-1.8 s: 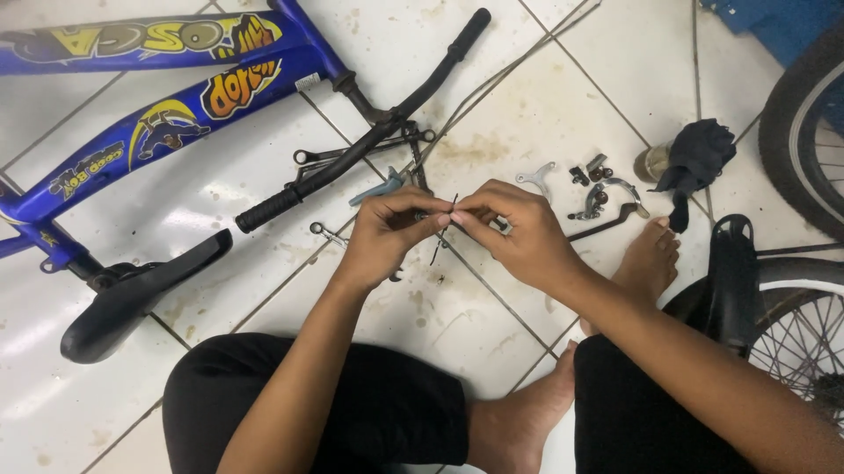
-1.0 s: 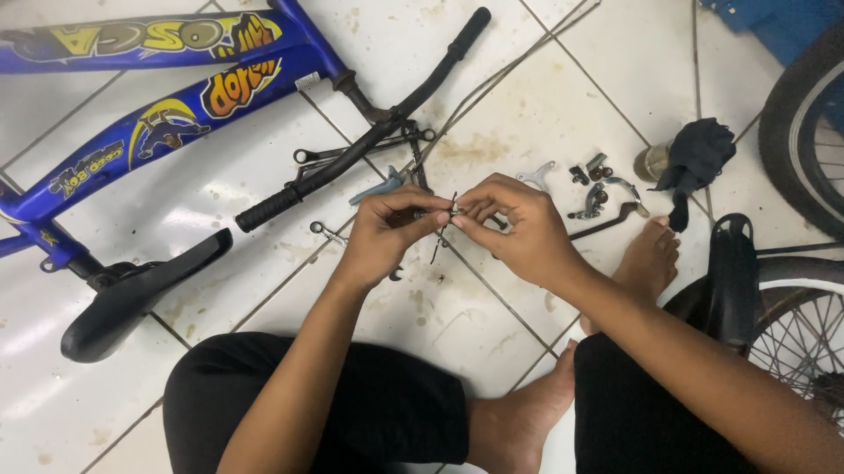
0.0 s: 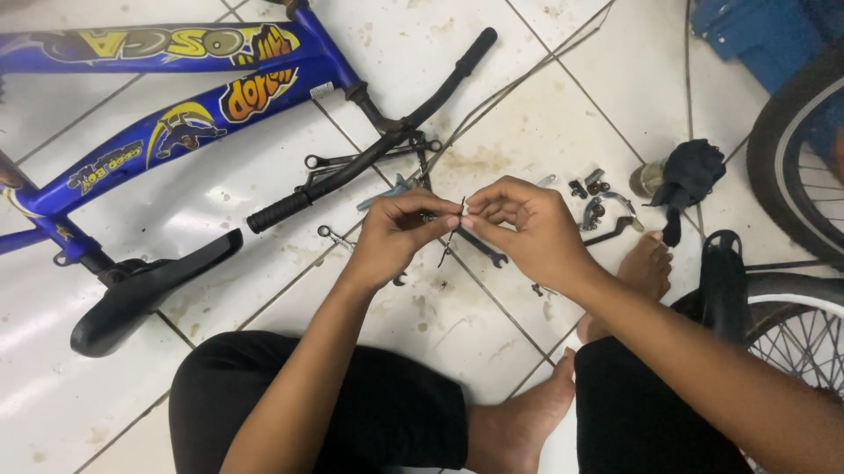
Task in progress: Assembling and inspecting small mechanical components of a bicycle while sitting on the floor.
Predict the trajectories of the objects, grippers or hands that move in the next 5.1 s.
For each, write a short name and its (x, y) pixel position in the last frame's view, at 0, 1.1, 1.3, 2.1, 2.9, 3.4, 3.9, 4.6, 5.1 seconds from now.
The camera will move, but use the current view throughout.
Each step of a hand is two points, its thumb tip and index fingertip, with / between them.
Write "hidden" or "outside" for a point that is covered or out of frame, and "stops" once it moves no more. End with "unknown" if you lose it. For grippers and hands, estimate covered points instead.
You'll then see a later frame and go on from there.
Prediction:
brake pivot bolt with wire spring: (456, 221) (429, 206) (434, 208) (440, 217) (431, 214) (384, 198) (367, 196) (380, 190) (379, 185)
black curved brake caliper arm: hidden (408, 232) (408, 232) (408, 232) (408, 232) (408, 232) (400, 219) (415, 202) (426, 189)
small silver nut: (466, 211) (438, 199) (442, 204) hidden (470, 208) hidden hidden hidden hidden
left hand: (459, 224)/(460, 208) (435, 208)/(439, 195) (438, 214)/(441, 199) (443, 221)/(448, 209) (435, 217)/(437, 205) (387, 195)/(389, 183) (372, 194)/(374, 181) (380, 190)/(386, 177) (384, 188)/(386, 175)
right hand: (471, 222)/(469, 207) (441, 198)/(438, 201) (445, 213)/(438, 207) (451, 224)/(455, 196) (468, 215)/(480, 192) (430, 234)/(439, 221) (417, 229)/(423, 222) (472, 206)/(470, 201) (479, 199)/(478, 192)

